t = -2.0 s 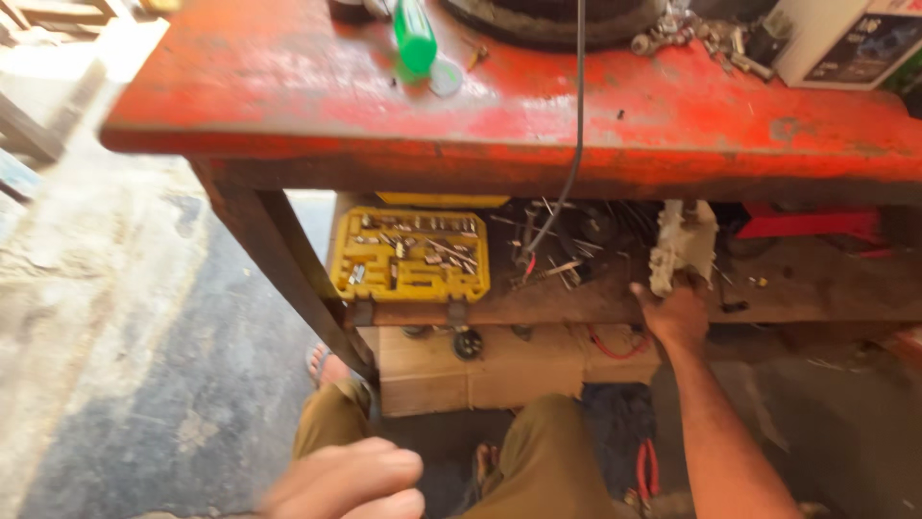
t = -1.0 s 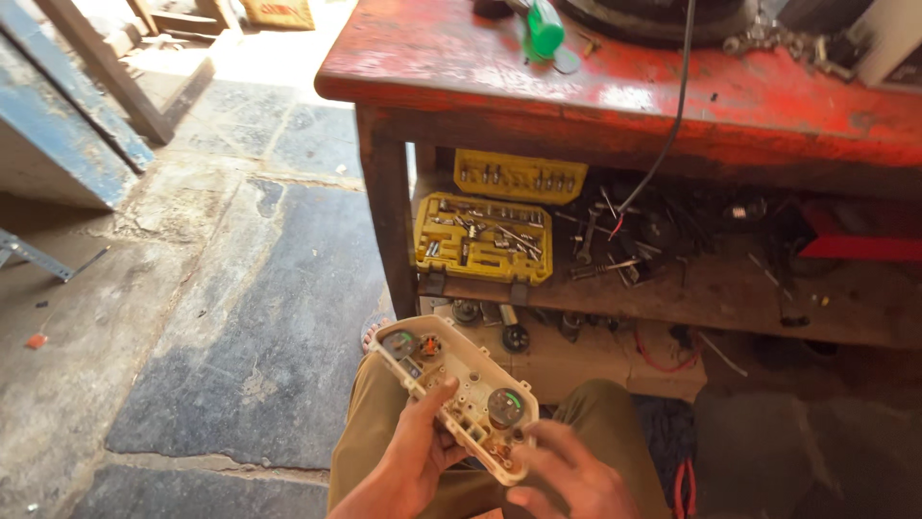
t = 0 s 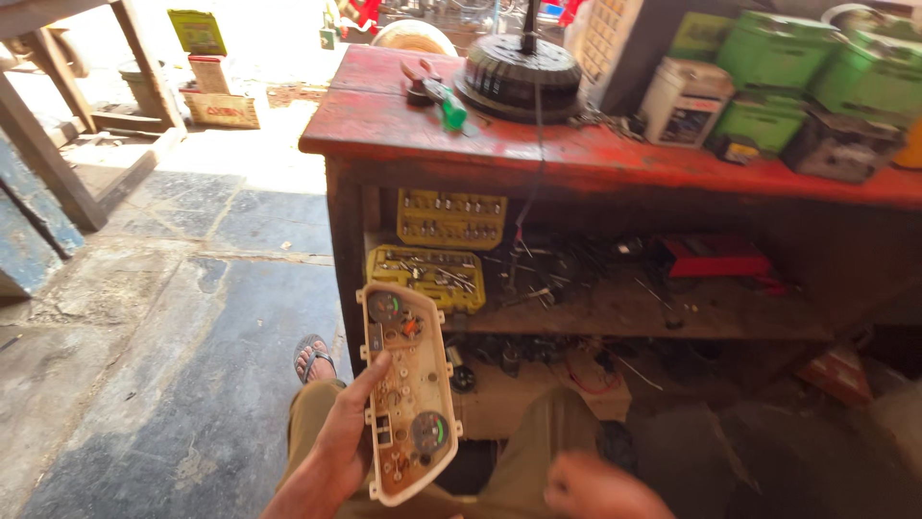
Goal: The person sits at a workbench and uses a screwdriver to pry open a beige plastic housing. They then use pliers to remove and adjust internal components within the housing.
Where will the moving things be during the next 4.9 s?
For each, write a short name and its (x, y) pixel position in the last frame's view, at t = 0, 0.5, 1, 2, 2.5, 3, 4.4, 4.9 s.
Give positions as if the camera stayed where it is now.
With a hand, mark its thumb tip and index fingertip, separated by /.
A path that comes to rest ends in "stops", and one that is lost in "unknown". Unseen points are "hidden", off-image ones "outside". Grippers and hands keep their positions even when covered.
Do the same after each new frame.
beige plastic instrument cluster housing: (409, 389) (408, 395) (390, 400) (358, 408) (372, 412) (377, 414) (383, 418) (381, 420)
green-handled screwdriver: (445, 101) (445, 101) (474, 91) (506, 465) (483, 487) (488, 487) (466, 408) (463, 413)
left hand: (387, 357)/(422, 361) (392, 392)/(385, 375) (374, 395)/(359, 385) (351, 375)/(359, 404) (368, 380)/(350, 405) (372, 379)/(353, 414) (382, 383)/(365, 411) (378, 385)/(359, 414)
right hand: (543, 492)/(558, 489) (511, 149)/(521, 146) (493, 105)/(499, 103) (556, 441)/(533, 427) (559, 463)/(524, 462) (559, 473)/(526, 470) (498, 423)/(511, 404) (498, 427)/(510, 410)

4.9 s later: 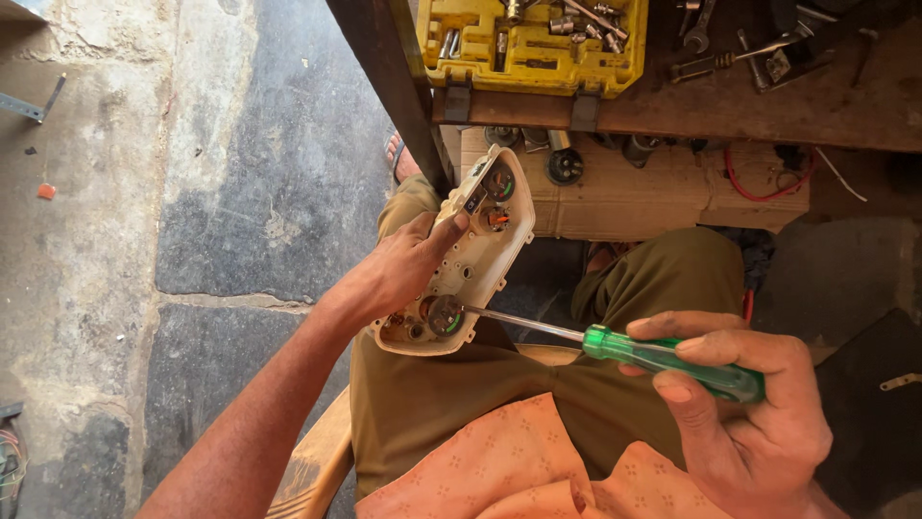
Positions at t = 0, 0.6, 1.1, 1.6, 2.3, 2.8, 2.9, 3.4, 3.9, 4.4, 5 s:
green-handled screwdriver: (605, 343) (609, 326) (605, 349) (598, 361) (588, 353) (557, 343) (558, 350) (606, 365) (607, 368) (603, 346) (634, 318)
left hand: (460, 217)/(438, 235) (465, 220)/(439, 237) (478, 237)/(440, 203) (472, 259)/(444, 208) (460, 250)/(433, 206) (467, 243)/(435, 204) (468, 244)/(437, 206) (470, 247)/(443, 208) (461, 248)/(435, 202) (460, 244)/(431, 200) (455, 239)/(444, 225)
right hand: (669, 375)/(696, 342) (671, 340)/(695, 312) (640, 381)/(618, 330) (622, 394)/(585, 353) (643, 425)/(581, 350) (601, 397)/(585, 332) (575, 351)/(558, 317) (622, 371)/(611, 367) (619, 373)/(595, 361) (619, 429)/(587, 331) (647, 338)/(651, 294)

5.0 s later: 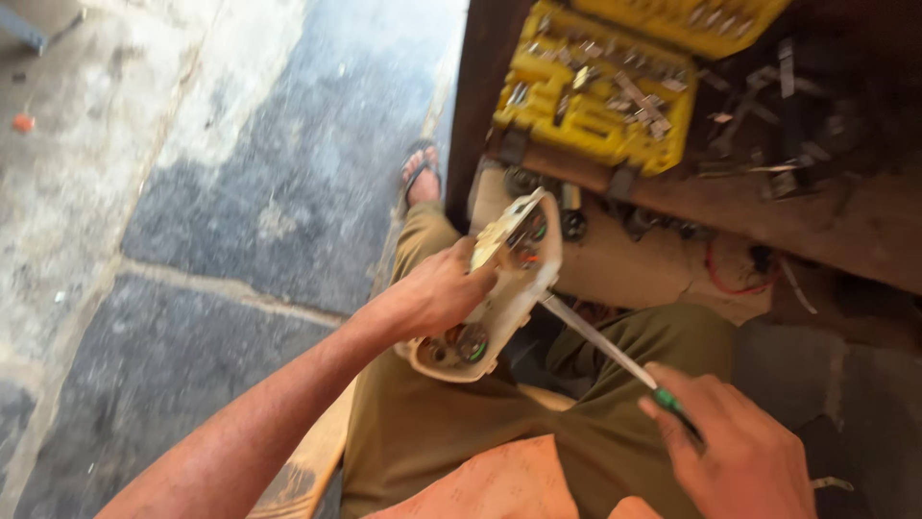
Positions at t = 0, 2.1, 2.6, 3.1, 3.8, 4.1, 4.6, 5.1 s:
beige plastic instrument cluster housing: (497, 288) hidden (648, 235) (632, 243) (605, 256) (596, 273) (558, 295) (634, 314)
red-handled pliers: hidden outside outside outside (744, 324) (689, 353) (689, 349) (798, 352)
left hand: (488, 271)/(471, 256) (602, 259)/(610, 253) (589, 250)/(600, 245) unknown

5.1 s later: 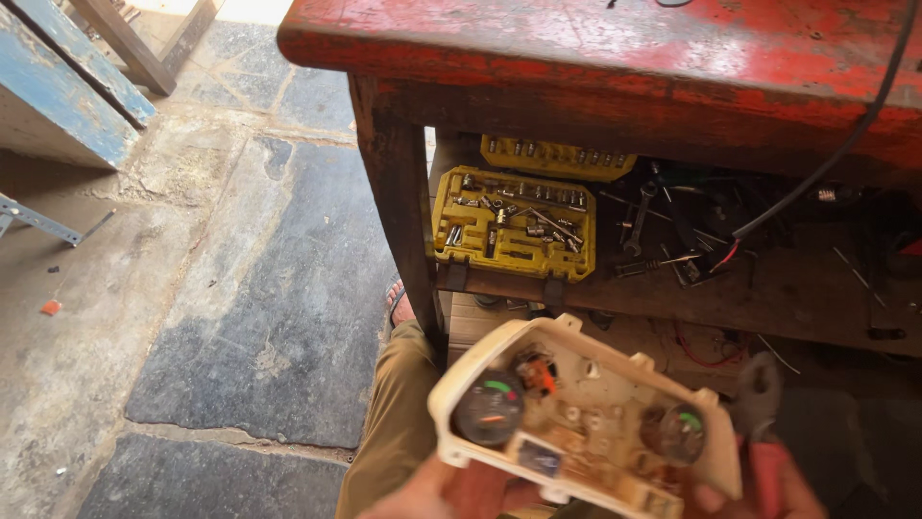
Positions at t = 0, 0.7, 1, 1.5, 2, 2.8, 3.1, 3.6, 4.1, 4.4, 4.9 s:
beige plastic instrument cluster housing: (583, 418) (598, 505) (580, 460) (429, 419) (447, 439) (451, 480) (459, 483) (454, 492) (449, 492) (448, 490) (461, 483)
red-handled pliers: (761, 432) (696, 451) (708, 412) (539, 374) (576, 411) (560, 450) (561, 452) (556, 462) (549, 455) (553, 446) (567, 450)
left hand: (479, 421)/(500, 393) (537, 484)/(548, 490) (544, 452)/(535, 427) (442, 372)/(444, 373) (432, 398)/(436, 365) (445, 449)/(437, 387) (458, 434)/(446, 384) (464, 435)/(454, 401) (456, 439)/(448, 409) (455, 433)/(448, 405) (459, 447)/(444, 377)
right hand: (707, 476)/(730, 422) (666, 494)/(676, 433) (681, 437)/(693, 408) (557, 411)/(559, 390) (571, 442)/(577, 434) (546, 465)/(568, 493) (544, 453)/(555, 485) (539, 457)/(545, 488) (538, 474)/(565, 505) (553, 474)/(560, 456) (572, 490)/(570, 447)

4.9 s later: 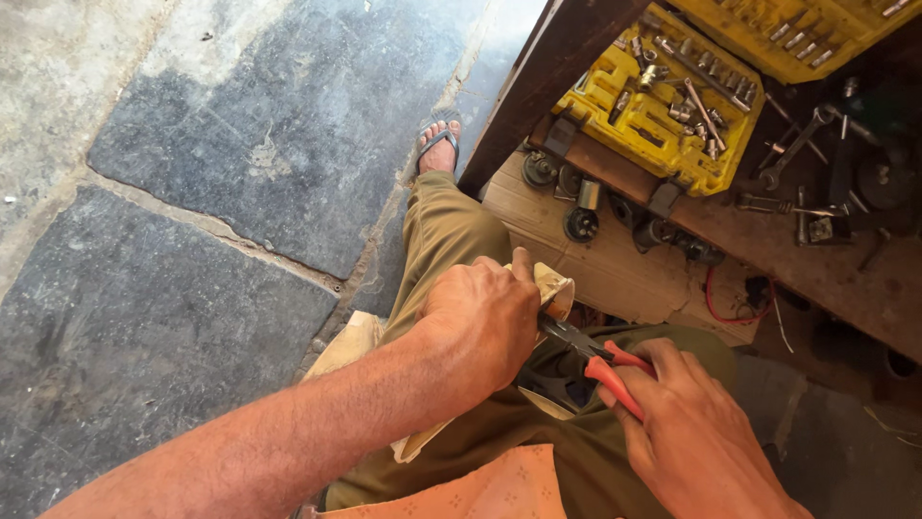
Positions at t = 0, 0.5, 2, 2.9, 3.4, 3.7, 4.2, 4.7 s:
beige plastic instrument cluster housing: (497, 363) (492, 371) (482, 368) (485, 358) (476, 360) (468, 360) (481, 336) (582, 374)
red-handled pliers: (602, 360) (598, 360) (591, 356) (591, 361) (584, 354) (578, 351) (620, 385) (747, 398)
left hand: (506, 327)/(508, 246) (508, 325)/(500, 274) (498, 316)/(494, 262) (504, 331)/(495, 278) (499, 325)/(492, 277) (491, 313)/(489, 267) (464, 291)/(518, 246) (580, 342)/(593, 247)
right hand: (609, 404)/(617, 363) (600, 402)/(612, 360) (618, 410)/(610, 364) (597, 395)/(597, 362) (576, 376)/(611, 364) (577, 369)/(627, 388) (620, 418)/(618, 383) (713, 421)/(706, 385)

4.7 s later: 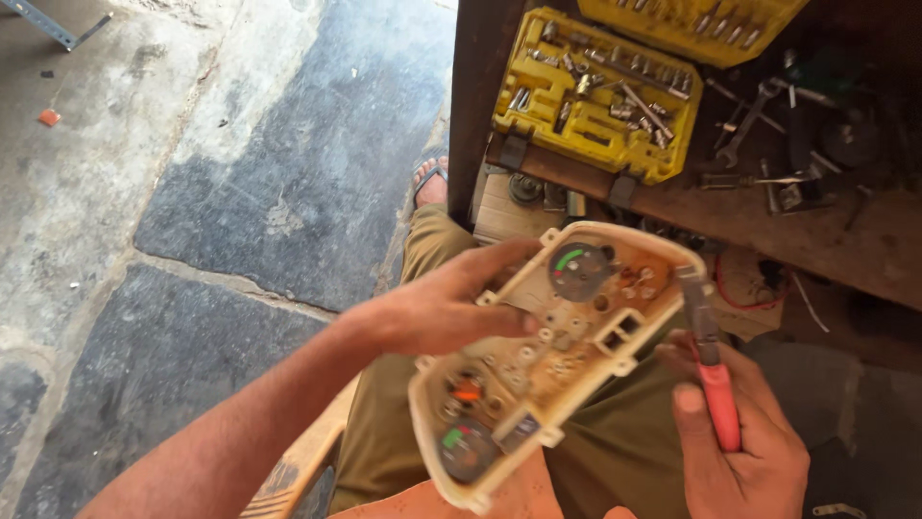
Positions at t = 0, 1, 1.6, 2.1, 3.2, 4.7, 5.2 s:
beige plastic instrument cluster housing: (547, 360) (593, 378) (596, 371) (607, 377) (620, 326) (624, 346) (618, 352)
red-handled pliers: (712, 363) (693, 374) (700, 379) (716, 368) (661, 400) (674, 417) (667, 406)
left hand: (535, 329)/(547, 244) (588, 309)/(568, 282) (554, 276)/(569, 287) (568, 282)/(582, 286) (632, 402)/(579, 261) (642, 423)/(606, 272) (638, 402)/(598, 267)
right hand: (680, 389)/(675, 358) (661, 402)/(656, 374) (666, 404)/(668, 377) (677, 393)/(675, 366) (656, 414)/(686, 386) (706, 422)/(720, 404) (668, 445)/(691, 376)

